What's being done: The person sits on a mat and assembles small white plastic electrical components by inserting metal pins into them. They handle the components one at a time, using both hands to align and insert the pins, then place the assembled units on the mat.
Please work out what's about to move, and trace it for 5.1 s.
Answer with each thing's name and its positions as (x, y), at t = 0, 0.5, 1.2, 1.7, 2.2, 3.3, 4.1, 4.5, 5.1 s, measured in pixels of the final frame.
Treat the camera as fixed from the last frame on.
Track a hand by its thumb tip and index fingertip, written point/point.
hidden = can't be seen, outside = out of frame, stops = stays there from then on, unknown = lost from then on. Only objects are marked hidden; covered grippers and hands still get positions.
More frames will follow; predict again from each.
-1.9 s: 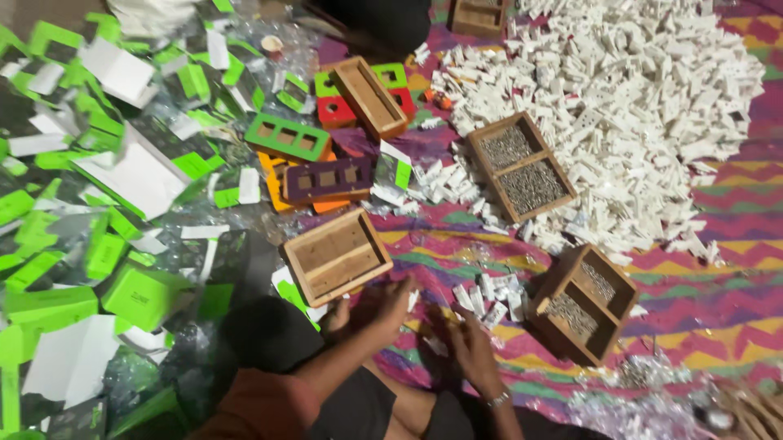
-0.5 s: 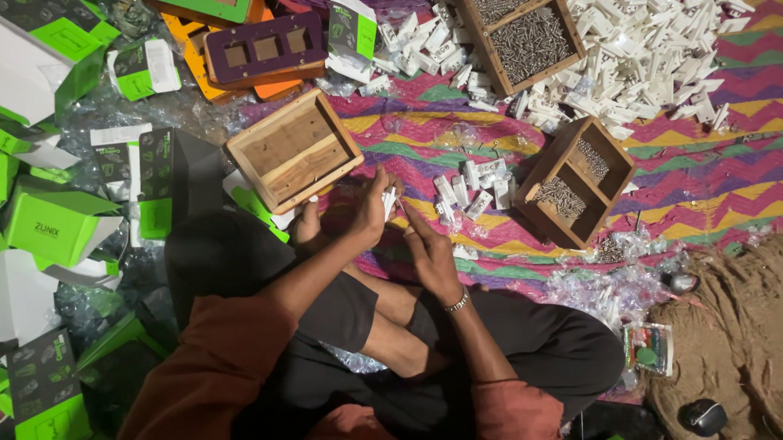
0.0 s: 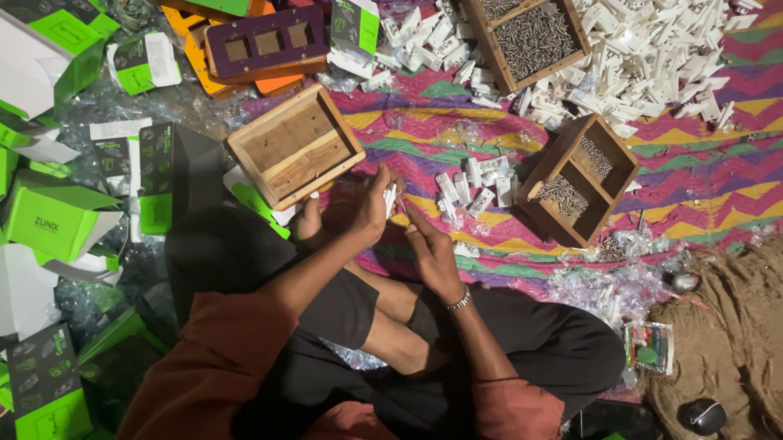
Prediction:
small yellow-handled screwdriver: (406, 213) (390, 221) (423, 215) (437, 210) (457, 205) (435, 208) (425, 203) (431, 204) (421, 200)
white plastic switch: (390, 199) (373, 181) (399, 219) (413, 208) (422, 218) (410, 200) (404, 196) (410, 201) (402, 180)
left hand: (379, 163)/(395, 189) (354, 144)/(376, 166) (398, 188)/(405, 211) (425, 206)/(419, 208) (419, 205)/(430, 205) (417, 200)/(412, 193) (407, 192)/(404, 186) (413, 198)/(415, 188) (397, 175)/(400, 161)
right hand: (411, 230)/(410, 205) (400, 238)/(395, 223) (407, 223)/(413, 213) (418, 216)/(429, 206) (445, 210)/(455, 204) (421, 212)/(429, 204) (416, 210)/(425, 203) (425, 210)/(433, 201) (424, 215)/(430, 195)

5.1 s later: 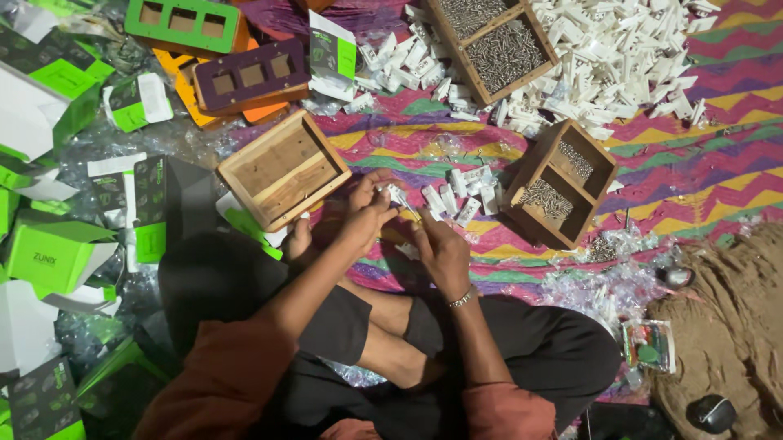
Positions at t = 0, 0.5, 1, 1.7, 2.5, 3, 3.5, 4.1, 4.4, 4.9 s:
small yellow-handled screwdriver: (412, 214) (403, 221) (404, 216) (410, 216) (414, 219) (416, 218) (415, 224) (424, 220) (417, 225) (428, 219)
white plastic switch: (394, 196) (387, 196) (391, 196) (395, 195) (403, 200) (405, 206) (403, 222) (405, 218) (398, 215) (413, 214)
left hand: (388, 191)/(391, 178) (391, 190)/(394, 176) (377, 185)/(391, 183) (385, 190)/(397, 182) (406, 208)/(405, 191) (407, 215)/(403, 192) (388, 234)/(393, 220) (406, 225)/(411, 220) (409, 217)/(403, 220) (408, 205)/(409, 211)
right hand: (416, 228)/(421, 208) (408, 239)/(407, 216) (409, 232)/(411, 213) (414, 240)/(412, 213) (414, 237)/(419, 206) (416, 239)/(420, 206) (419, 239)/(417, 222) (432, 239)/(430, 213) (418, 231)/(419, 215) (412, 220)/(413, 219)

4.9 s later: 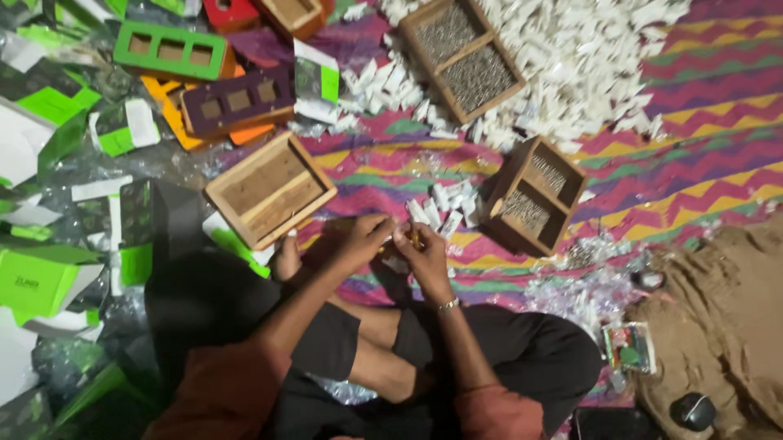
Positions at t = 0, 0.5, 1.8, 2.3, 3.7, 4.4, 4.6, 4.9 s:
small yellow-handled screwdriver: (414, 235) (415, 238) (414, 218) (422, 239) (427, 243) (411, 242) (411, 239) (405, 244)
white plastic switch: (399, 230) (388, 246) hidden (396, 241) hidden hidden hidden hidden
white plastic switch: hidden hidden hidden hidden (420, 235) (400, 227) (398, 230) (391, 228)
left hand: (393, 221)/(394, 228) (391, 220)/(394, 236) (407, 222)/(411, 230) (396, 214)/(409, 225) (399, 258)/(397, 256) (402, 234)/(408, 219) (402, 237)/(403, 224) (394, 238)/(394, 221)
right hand: (398, 236)/(399, 235) (394, 249)/(402, 234) (396, 226)/(414, 219) (407, 240)/(407, 243) (427, 251)/(432, 250) (418, 259)/(412, 228) (419, 261)/(410, 227) (415, 270)/(406, 242)

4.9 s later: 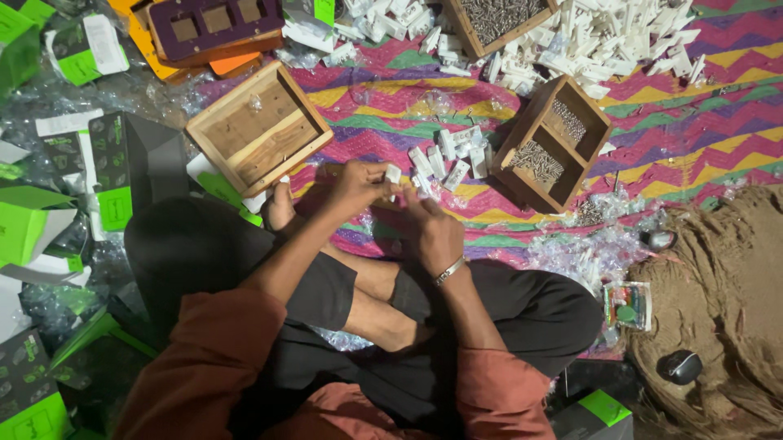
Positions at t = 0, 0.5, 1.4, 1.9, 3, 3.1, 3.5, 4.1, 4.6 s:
white plastic switch: (391, 176) (402, 183) (405, 189) (407, 187) (402, 191) stops
left hand: (394, 187)/(395, 168) (404, 197)/(409, 185) (407, 200)/(410, 190) (405, 196)/(402, 186) (404, 198)/(409, 197) (404, 201)/(408, 203) (406, 188)/(411, 183) (406, 191)/(410, 179) (401, 188)/(404, 178)
right hand: (415, 221)/(407, 191) (408, 199)/(413, 191) (410, 201)/(412, 201) (410, 198)/(418, 196) (407, 205)/(414, 202) (406, 207)/(411, 201) (410, 193)/(411, 192) (413, 188)/(418, 191) (407, 184)/(407, 191)

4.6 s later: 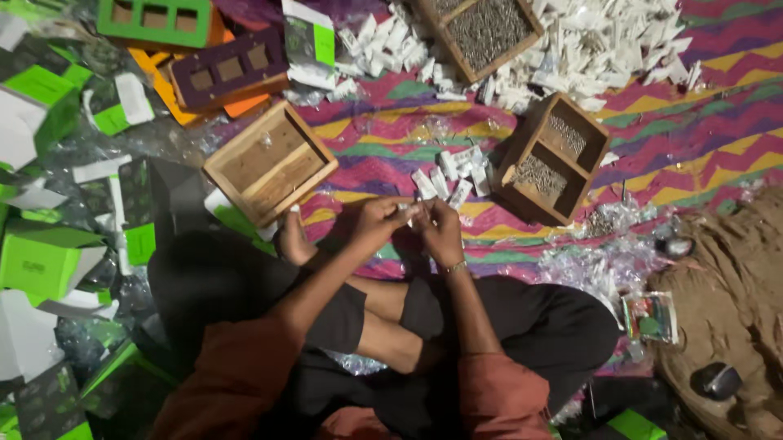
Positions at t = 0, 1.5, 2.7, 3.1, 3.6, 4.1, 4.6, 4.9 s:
small yellow-handled screwdriver: (426, 213) (433, 206) (404, 213) (414, 228) (457, 202) (443, 203) (430, 204) (422, 205)
white plastic switch: (407, 211) (406, 222) (381, 191) (412, 235) hidden hidden hidden hidden
left hand: (410, 211)/(413, 201) (418, 217)/(418, 209) (389, 185)/(396, 186) (401, 196)/(404, 199) (409, 231)/(409, 215) (406, 214)/(403, 202) (405, 214)/(406, 198) (408, 202)/(415, 204)
right hand: (416, 207)/(416, 213) (437, 198)/(436, 205) (396, 230)/(401, 218) (412, 248)/(411, 240) (442, 206)/(458, 186) (421, 215)/(438, 216) (419, 220)/(434, 197) (416, 214)/(414, 201)

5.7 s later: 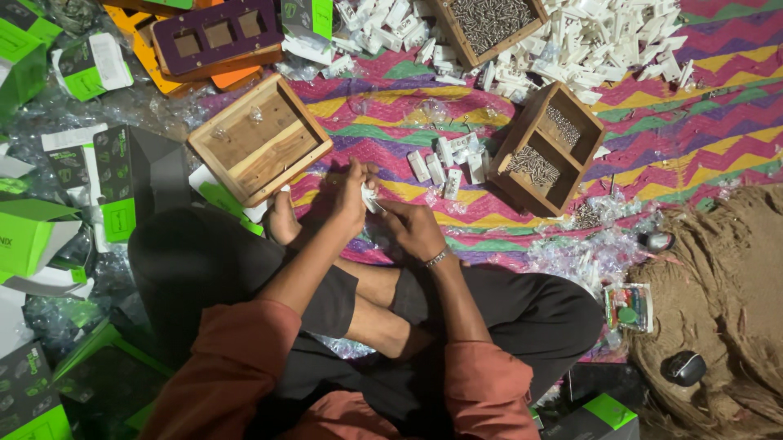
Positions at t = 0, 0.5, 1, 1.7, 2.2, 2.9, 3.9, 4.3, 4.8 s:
small yellow-handled screwdriver: (383, 207) (378, 198) (371, 204) (389, 204) (393, 197) stops
white plastic switch: (369, 198) (370, 187) (357, 178) (373, 201) (383, 194) (386, 191) (377, 185) (385, 186) (380, 193)
left hand: (354, 154)/(375, 168) (374, 166)/(373, 166) (361, 171)/(353, 160) (376, 173)/(377, 157) (389, 181)/(384, 162) (390, 192)/(384, 170) (382, 184)/(381, 170) (389, 186)/(384, 176) (378, 170)/(390, 171)
right hand: (387, 216)/(381, 200) (387, 218)/(378, 194) (378, 229)/(374, 207) (380, 211)/(383, 207) (388, 201)/(393, 199) (393, 200)/(395, 195) (389, 198)/(386, 203) (399, 194)/(397, 197) (399, 194)/(402, 196)

